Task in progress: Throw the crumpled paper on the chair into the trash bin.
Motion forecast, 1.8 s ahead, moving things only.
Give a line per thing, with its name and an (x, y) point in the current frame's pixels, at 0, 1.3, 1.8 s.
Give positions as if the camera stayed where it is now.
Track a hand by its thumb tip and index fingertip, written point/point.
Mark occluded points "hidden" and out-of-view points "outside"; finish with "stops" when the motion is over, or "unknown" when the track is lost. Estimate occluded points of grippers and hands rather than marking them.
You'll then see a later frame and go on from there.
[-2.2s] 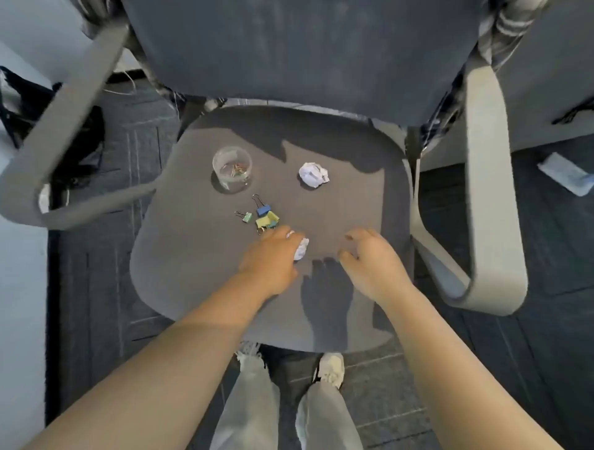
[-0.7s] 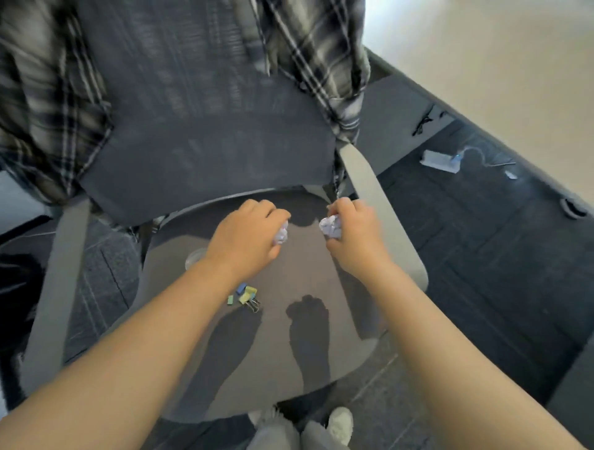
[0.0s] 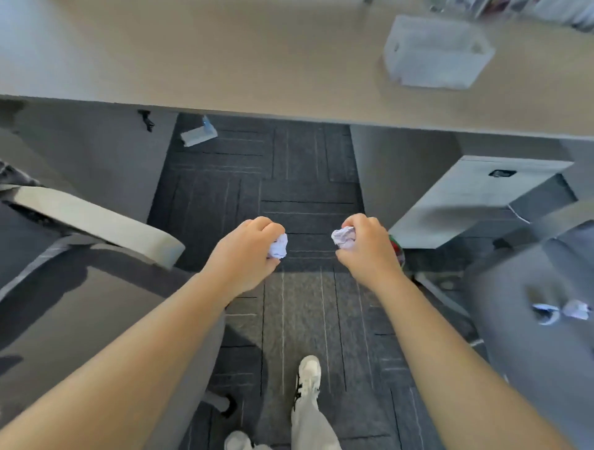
crumpled white paper ball: (278, 246) (423, 230) hidden
crumpled white paper ball: (344, 238) (438, 230) hidden
left hand: (272, 251)/(276, 236) (406, 233)/(397, 217) (478, 232)/(471, 228)
right hand: (347, 247)/(343, 228) (436, 239)/(452, 224) (510, 262)/(511, 257)

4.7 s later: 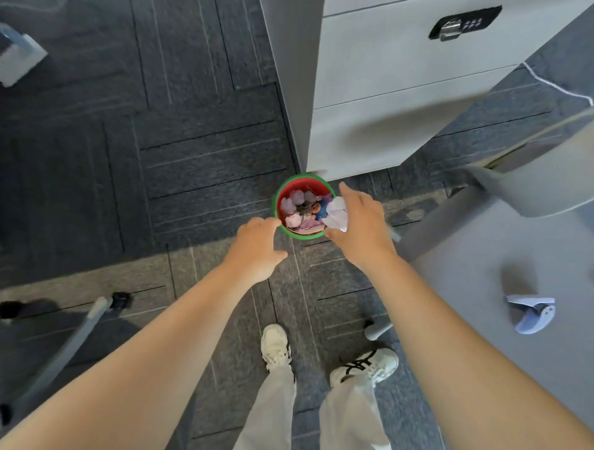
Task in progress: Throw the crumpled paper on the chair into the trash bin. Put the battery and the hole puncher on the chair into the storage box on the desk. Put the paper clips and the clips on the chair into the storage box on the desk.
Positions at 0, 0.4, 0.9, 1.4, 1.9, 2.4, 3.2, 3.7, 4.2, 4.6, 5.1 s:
small light blue hole puncher: (534, 313) (534, 313) (534, 313) (534, 295) outside hidden hidden hidden hidden hidden hidden
left hand: (286, 249)/(277, 216) (309, 243)/(305, 218) (547, 328)/(534, 279) (539, 308)/(527, 279) outside unknown
right hand: (326, 224)/(341, 181) (375, 241)/(380, 214) outside outside outside unknown

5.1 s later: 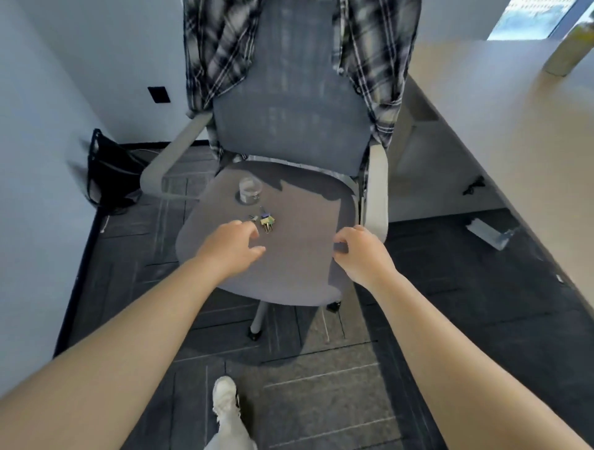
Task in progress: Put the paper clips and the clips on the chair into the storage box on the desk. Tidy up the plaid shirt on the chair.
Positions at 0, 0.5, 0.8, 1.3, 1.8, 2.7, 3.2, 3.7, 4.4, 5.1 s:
clear plastic tub of paper clips: (250, 190) (250, 190) (250, 190) (257, 189) (263, 193) (450, 244) outside outside outside outside
bunch of colored binder clips: (265, 221) (265, 221) (262, 216) (263, 226) (286, 219) (519, 284) outside outside outside hidden
left hand: (263, 244)/(255, 233) (219, 212)/(216, 207) (228, 213)/(225, 208) (258, 202)/(246, 180) (266, 199)/(259, 179) (464, 266)/(477, 215) outside outside outside outside
right hand: (337, 246)/(334, 238) (261, 220)/(262, 207) (253, 225)/(257, 207) (259, 226)/(265, 232) (282, 212)/(287, 211) (517, 274)/(525, 272) outside outside outside outside

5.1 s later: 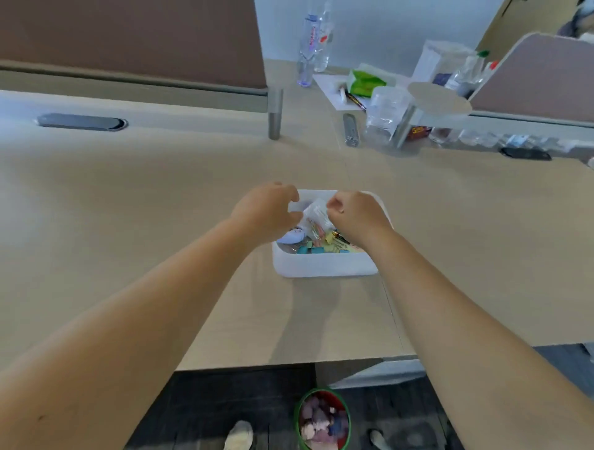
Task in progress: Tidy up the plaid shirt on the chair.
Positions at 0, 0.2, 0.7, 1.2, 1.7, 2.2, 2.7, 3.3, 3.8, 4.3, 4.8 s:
left hand: (298, 208)/(295, 193) (209, 262)/(197, 240) unknown
right hand: (335, 203)/(329, 212) (252, 241)/(248, 239) outside unknown

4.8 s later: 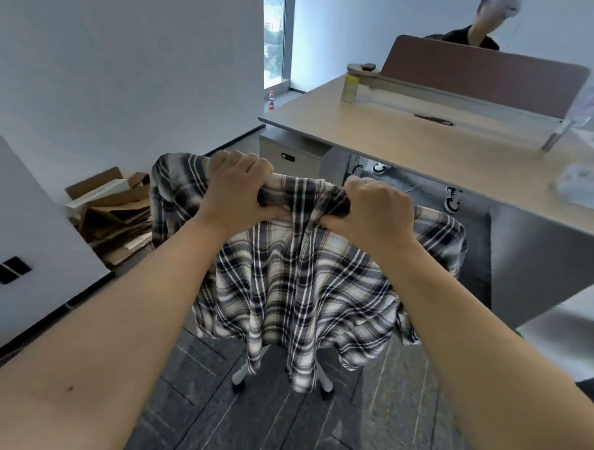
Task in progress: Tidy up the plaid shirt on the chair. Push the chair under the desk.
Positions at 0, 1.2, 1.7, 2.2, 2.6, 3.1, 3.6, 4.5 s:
black and white plaid shirt: (297, 264) (429, 274) (451, 235) (455, 200) (451, 190) (505, 238) stops
dark gray office chair: (297, 288) (409, 298) (434, 258) (437, 227) (433, 219) outside stops
left hand: (295, 217)/(258, 189) (450, 212)/(432, 168) (471, 171)/(455, 139) (478, 141)/(465, 117) (476, 137)/(463, 113) (523, 175)/(531, 160) outside outside
right hand: (310, 210)/(348, 195) (525, 233)/(567, 211) (534, 188)/(557, 171) (550, 159)/(549, 141) (535, 150)/(548, 132) (583, 199)/outside outside unknown

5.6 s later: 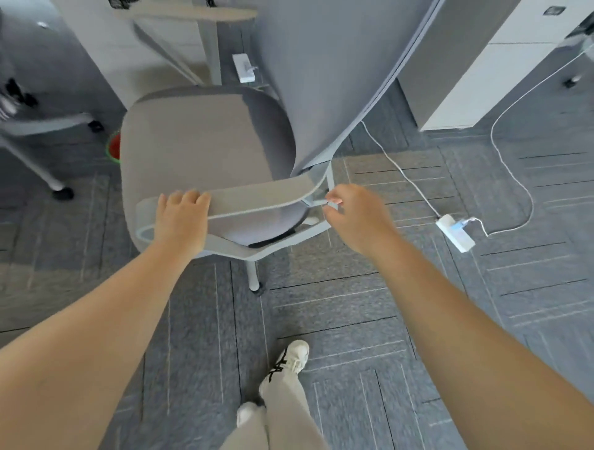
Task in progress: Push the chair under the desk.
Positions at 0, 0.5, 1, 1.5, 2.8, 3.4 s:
light gray mesh office chair: (227, 153) (241, 148) (259, 124) (270, 156) (376, 146) (374, 79)
left hand: (198, 222)/(201, 192) (303, 146)/(248, 89) outside (364, 33)/(259, 1) (497, 25)/outside outside
right hand: (327, 201)/(326, 194) (421, 150)/(405, 133) outside outside outside outside

